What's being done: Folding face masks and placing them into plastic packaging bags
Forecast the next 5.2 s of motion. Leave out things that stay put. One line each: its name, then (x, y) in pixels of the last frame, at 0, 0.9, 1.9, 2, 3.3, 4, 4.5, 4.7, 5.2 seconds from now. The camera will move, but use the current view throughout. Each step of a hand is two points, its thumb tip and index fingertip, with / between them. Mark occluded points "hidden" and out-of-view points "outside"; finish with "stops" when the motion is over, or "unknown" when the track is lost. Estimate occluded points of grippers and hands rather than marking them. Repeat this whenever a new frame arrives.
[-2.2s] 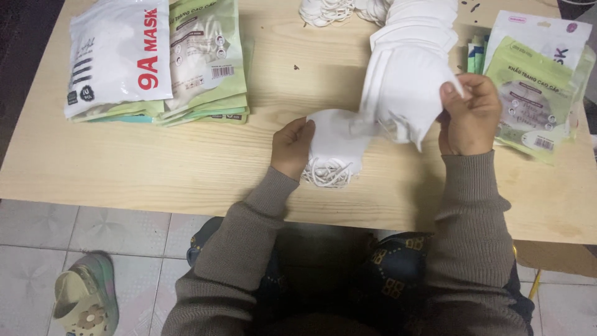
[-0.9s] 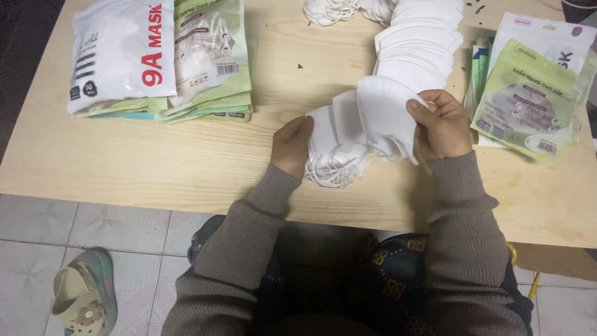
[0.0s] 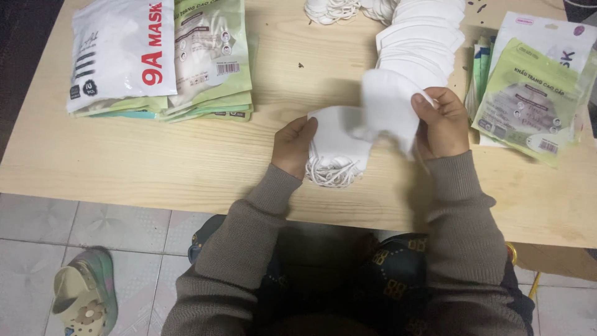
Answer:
stack of white face masks: (336, 145) (344, 148) (332, 153) (332, 156) (345, 147) (320, 128) (333, 137) (341, 145) (333, 144)
white face mask: hidden (407, 87) (382, 118) (367, 130) (354, 133) hidden hidden hidden hidden
white face mask: hidden hidden hidden hidden hidden hidden (412, 96) (416, 95) (422, 88)
left hand: (314, 119)/(319, 118) (321, 123)/(325, 119) (321, 118)/(328, 118) (312, 111)/(325, 116) (324, 119)/(329, 112) (276, 102)/(283, 100) (297, 108)/(306, 105) (315, 118)/(323, 121) (317, 128)/(320, 117)
right hand: (413, 95)/(422, 93) (416, 102)/(441, 77) (408, 102)/(415, 90) (392, 113)/(395, 101) (380, 112)/(383, 109) (332, 149)/(343, 119) (409, 102)/(436, 71) (413, 97)/(443, 69) (442, 77)/(443, 81)

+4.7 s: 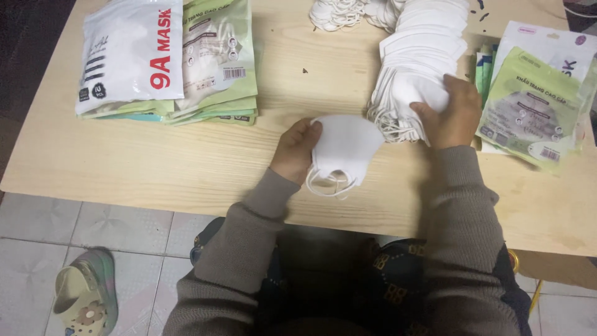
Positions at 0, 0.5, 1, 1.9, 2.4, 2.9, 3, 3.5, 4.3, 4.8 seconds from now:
white face mask: (418, 101) (424, 95) (360, 143) (351, 147) (349, 146) (335, 141) hidden hidden hidden hidden
white face mask: hidden hidden hidden (408, 97) (414, 102) (389, 128) (371, 138) (352, 146) stops
right hand: (415, 104)/(445, 76) (444, 84)/(445, 87) (363, 131)/(366, 127) (418, 93)/(431, 85) (427, 105)/(443, 93) (402, 115)/(410, 103) (381, 125)/(389, 115) (373, 119)/(378, 115) (427, 107)/(442, 91) (433, 100)/(445, 94)

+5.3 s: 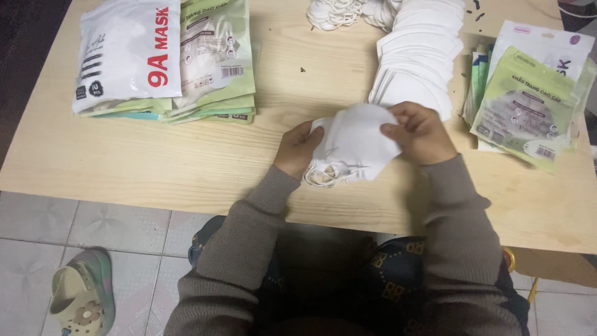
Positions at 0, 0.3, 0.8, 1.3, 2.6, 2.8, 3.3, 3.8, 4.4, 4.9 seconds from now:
stack of white face masks: (328, 157) (333, 153) (328, 157) (340, 152) (329, 152) (338, 154) (346, 152) (345, 151) (332, 153) (344, 153)
white face mask: (364, 140) (355, 142) (365, 130) (347, 149) hidden hidden hidden hidden hidden hidden
white face mask: hidden hidden hidden hidden (372, 139) (356, 148) (351, 148) (350, 147) hidden hidden
white face mask: hidden hidden hidden hidden hidden hidden hidden (410, 101) (375, 140) (352, 149)
left hand: (322, 127)/(328, 122) (319, 125)/(327, 122) (322, 128)/(326, 123) (318, 124)/(327, 122) (326, 130)/(329, 124) (328, 130)/(333, 124) (331, 129)/(332, 122) (328, 128)/(331, 121) (326, 130)/(329, 123) (334, 132)/(334, 124)
right hand: (379, 128)/(381, 113) (367, 131)/(367, 121) (382, 118)/(386, 109) (355, 134)/(355, 129) (379, 126)/(383, 122) (359, 135)/(363, 128) (410, 100)/(414, 93) (418, 110)/(445, 87) (388, 117)/(392, 109) (363, 132)/(365, 127)

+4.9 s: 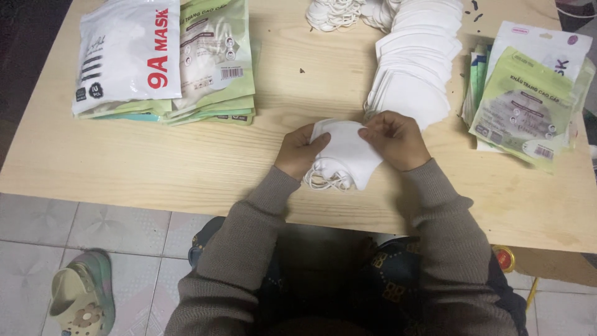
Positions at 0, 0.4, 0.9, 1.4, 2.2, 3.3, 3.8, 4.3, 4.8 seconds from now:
stack of white face masks: (343, 154) (343, 150) (344, 150) (340, 156) (343, 151) (341, 144) (332, 147) (343, 151) (347, 148)
white face mask: hidden (408, 101) (412, 101) (360, 146) (349, 149) (345, 139) hidden hidden hidden
white face mask: hidden hidden hidden hidden (407, 102) (412, 105) (374, 133) (353, 145) (353, 143)
left hand: (333, 133)/(333, 125) (321, 132)/(320, 111) (327, 144)/(334, 128) (330, 128)/(333, 127) (325, 132)/(327, 132) (317, 123)/(323, 120) (317, 123)/(324, 119) (326, 126)/(332, 124) (319, 124)/(325, 121)
right hand: (362, 133)/(363, 128) (413, 114)/(437, 90) (440, 93)/(446, 94) (369, 127)/(373, 122) (419, 114)/(441, 91) (445, 95)/(445, 92) (396, 115)/(400, 106) (371, 126)/(373, 117) (412, 115)/(436, 88)

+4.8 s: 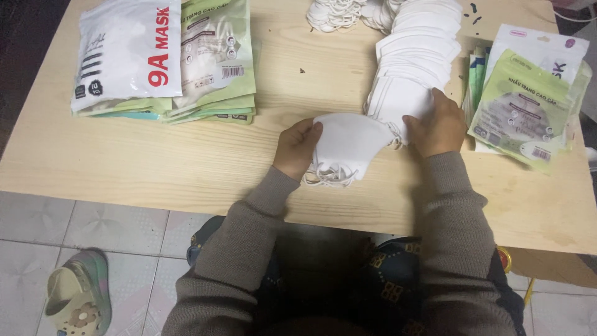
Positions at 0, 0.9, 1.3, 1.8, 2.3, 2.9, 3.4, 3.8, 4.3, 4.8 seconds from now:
stack of white face masks: (347, 147) (331, 153) (343, 154) (348, 149) (340, 147) (341, 151) (345, 149) (341, 149) (328, 153) (342, 149)
white face mask: (406, 103) (365, 142) (353, 149) (353, 144) (344, 142) hidden hidden hidden hidden hidden
white face mask: hidden hidden hidden (405, 102) (404, 100) (351, 145) (351, 144) (347, 144) hidden hidden
white face mask: hidden hidden hidden hidden hidden hidden (401, 101) (403, 103) (363, 136) (347, 142)
right hand: (411, 116)/(435, 89) (374, 126)/(379, 119) (363, 130)/(367, 126) (411, 117)/(436, 91) (432, 97)/(439, 96) (369, 128)/(373, 125) (409, 114)/(431, 89) (428, 95)/(431, 92) (382, 119)/(383, 117) (372, 119)/(371, 115)

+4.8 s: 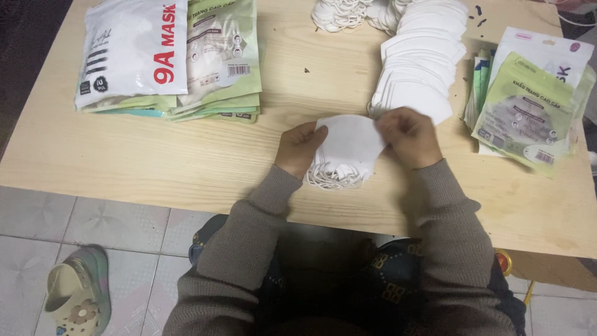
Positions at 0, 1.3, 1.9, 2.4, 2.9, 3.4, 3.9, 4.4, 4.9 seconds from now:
stack of white face masks: (345, 149) (345, 154) (334, 158) (336, 157) (337, 159) (342, 158) (345, 154) (344, 150) (344, 148)
white face mask: hidden (415, 104) (384, 124) (359, 136) (373, 123) (351, 146) (351, 143) (350, 138) (349, 137)
left hand: (326, 127)/(330, 124) (323, 131)/(329, 128) (323, 131)/(327, 128) (316, 124)/(323, 125) (321, 135)/(318, 112) (325, 132)/(326, 132) (322, 132)/(321, 128) (323, 128)/(326, 123) (317, 122)/(321, 119)
right hand: (376, 120)/(375, 116) (451, 97)/(452, 91) (413, 111)/(416, 105) (378, 125)/(379, 122) (406, 112)/(408, 108) (371, 134)/(371, 130) (422, 117)/(447, 90) (453, 95)/(456, 96) (439, 97)/(442, 97)

